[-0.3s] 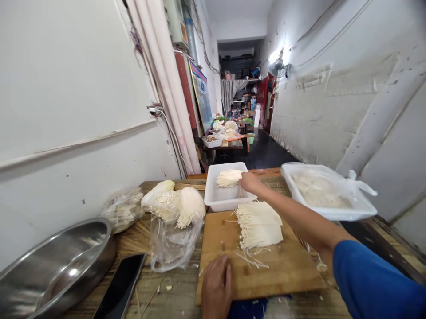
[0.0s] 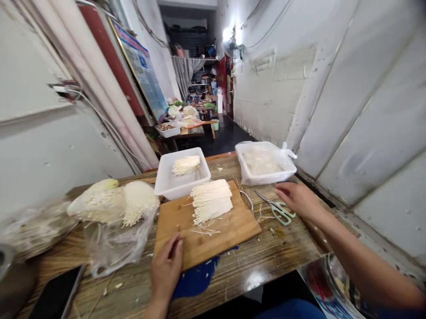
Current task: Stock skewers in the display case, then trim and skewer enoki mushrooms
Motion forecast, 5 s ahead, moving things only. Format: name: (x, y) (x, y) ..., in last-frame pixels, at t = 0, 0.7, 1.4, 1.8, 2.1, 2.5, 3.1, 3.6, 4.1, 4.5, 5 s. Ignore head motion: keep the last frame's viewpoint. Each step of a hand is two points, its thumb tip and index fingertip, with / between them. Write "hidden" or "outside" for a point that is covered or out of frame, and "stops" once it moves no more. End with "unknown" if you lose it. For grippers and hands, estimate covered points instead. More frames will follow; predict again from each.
enoki mushroom bunch: (213, 208) (213, 208) (213, 208) (213, 208) (213, 208) (213, 208) (213, 208) (212, 203) (174, 228) (206, 262) (223, 270)
bamboo skewer: hidden hidden hidden (260, 199) (266, 199) (248, 190) (240, 206) (244, 194) (247, 201) (282, 224) (305, 230)
left hand: (182, 243)/(181, 235) (241, 249)/(245, 238) (233, 211)/(233, 197) (232, 208)/(235, 196) (230, 212)/(239, 190) (228, 214)/(222, 192) (226, 213)/(218, 196) (207, 197)/(205, 189) (171, 217)/(173, 205) (197, 253)/(205, 232) (218, 265)/(224, 242)
right hand: (274, 192)/(272, 194) (253, 198)/(254, 197) (255, 198)/(255, 196) (260, 201)/(261, 202) (265, 197)/(266, 201) (247, 194)/(245, 196) (226, 202)/(229, 204) (226, 189)/(222, 197) (236, 205)/(224, 200) (267, 230)/(248, 229) (288, 232)/(268, 234)

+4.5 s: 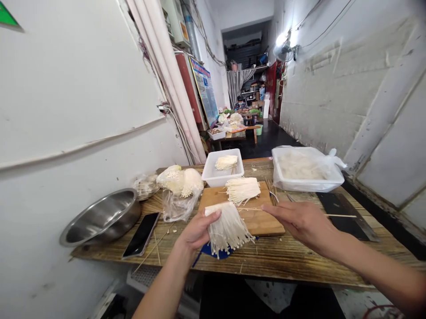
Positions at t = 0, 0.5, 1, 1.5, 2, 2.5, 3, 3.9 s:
enoki mushroom bunch: (228, 226) (240, 233) (243, 234) (244, 232) (248, 229) (250, 228) (251, 232) (255, 233)
bamboo skewer: (293, 212) (316, 222) (316, 224) (322, 229) (326, 234) (318, 234) (310, 235) (302, 235)
left hand: (222, 213)/(230, 206) (234, 222)/(242, 215) (239, 225)/(248, 219) (248, 229)/(250, 219) (258, 231)/(258, 225) (262, 233)/(263, 226) (262, 236)/(264, 228) (259, 237)/(264, 226)
right hand: (277, 213)/(262, 209) (298, 220)/(278, 217) (297, 223)/(279, 221) (302, 229)/(278, 222) (306, 234)/(278, 225) (299, 234)/(274, 225) (291, 232)/(272, 233) (288, 237)/(278, 242)

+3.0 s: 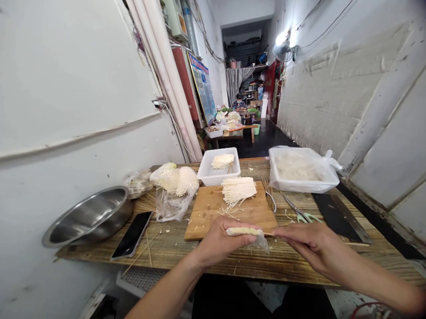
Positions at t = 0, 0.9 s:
right hand: (287, 235)/(268, 235) (285, 241)/(274, 245)

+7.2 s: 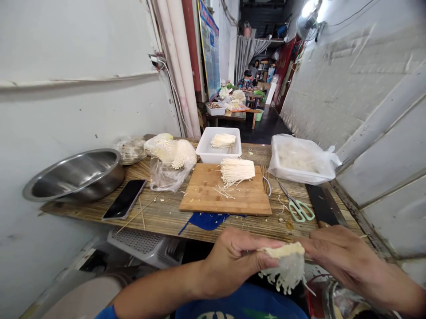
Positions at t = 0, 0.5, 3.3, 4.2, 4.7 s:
enoki mushroom bunch: (285, 264) (261, 231) hidden (224, 140) (224, 140)
left hand: (281, 264)/(290, 248) (264, 219)/(268, 213) (208, 187)/(212, 183) (251, 180)/(253, 160) (249, 180)/(256, 163)

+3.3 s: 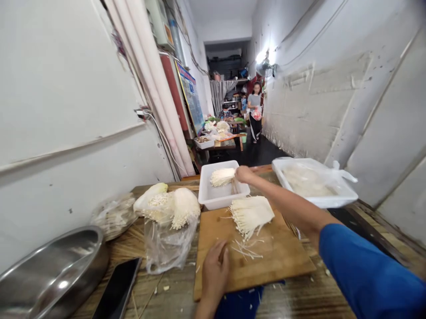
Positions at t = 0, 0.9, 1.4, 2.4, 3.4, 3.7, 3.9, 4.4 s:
enoki mushroom bunch: (254, 219) (254, 219) (254, 218) (243, 203) (260, 280) (265, 300) (270, 307) (272, 308)
bamboo skewer: hidden hidden hidden (302, 220) (392, 289) (423, 307) (424, 310) outside
left hand: (226, 251)/(228, 242) (273, 224)/(267, 199) (271, 224)/(272, 202) (257, 197)/(250, 191) (261, 272)/(260, 253) (273, 300)/(274, 277) (278, 311)/(279, 284) (280, 311)/(283, 287)

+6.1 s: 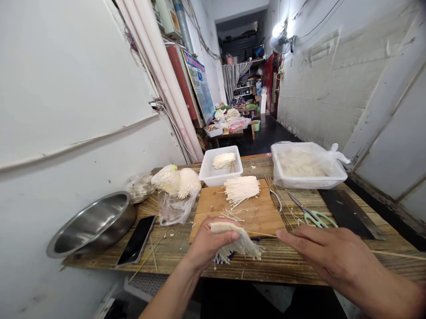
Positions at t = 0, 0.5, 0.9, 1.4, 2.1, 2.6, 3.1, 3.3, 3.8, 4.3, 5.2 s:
enoki mushroom bunch: (235, 240) (237, 240) (238, 240) (240, 242) (242, 241) (247, 239) (251, 246) (252, 247) (253, 243) (255, 245) (260, 244)
bamboo skewer: (329, 245) (330, 245) (330, 245) (329, 245) (322, 245) (322, 244) (328, 249) (325, 249) (319, 243) stops
left hand: (240, 235)/(238, 228) (243, 235)/(243, 230) (245, 234)/(244, 231) (248, 235)/(245, 232) (250, 235)/(247, 232) (252, 234)/(253, 224) (258, 241)/(258, 241) (260, 242)/(261, 243) (259, 242)/(258, 227) (255, 242)/(260, 237) (262, 243)/(264, 229)
right hand: (306, 248)/(277, 234) (307, 248)/(278, 238) (306, 248)/(278, 238) (302, 244)/(275, 236) (294, 241)/(270, 238) (294, 235)/(270, 235) (299, 243)/(274, 241) (298, 243)/(270, 238) (293, 235)/(276, 238) (300, 243)/(280, 240) (298, 242)/(276, 237)

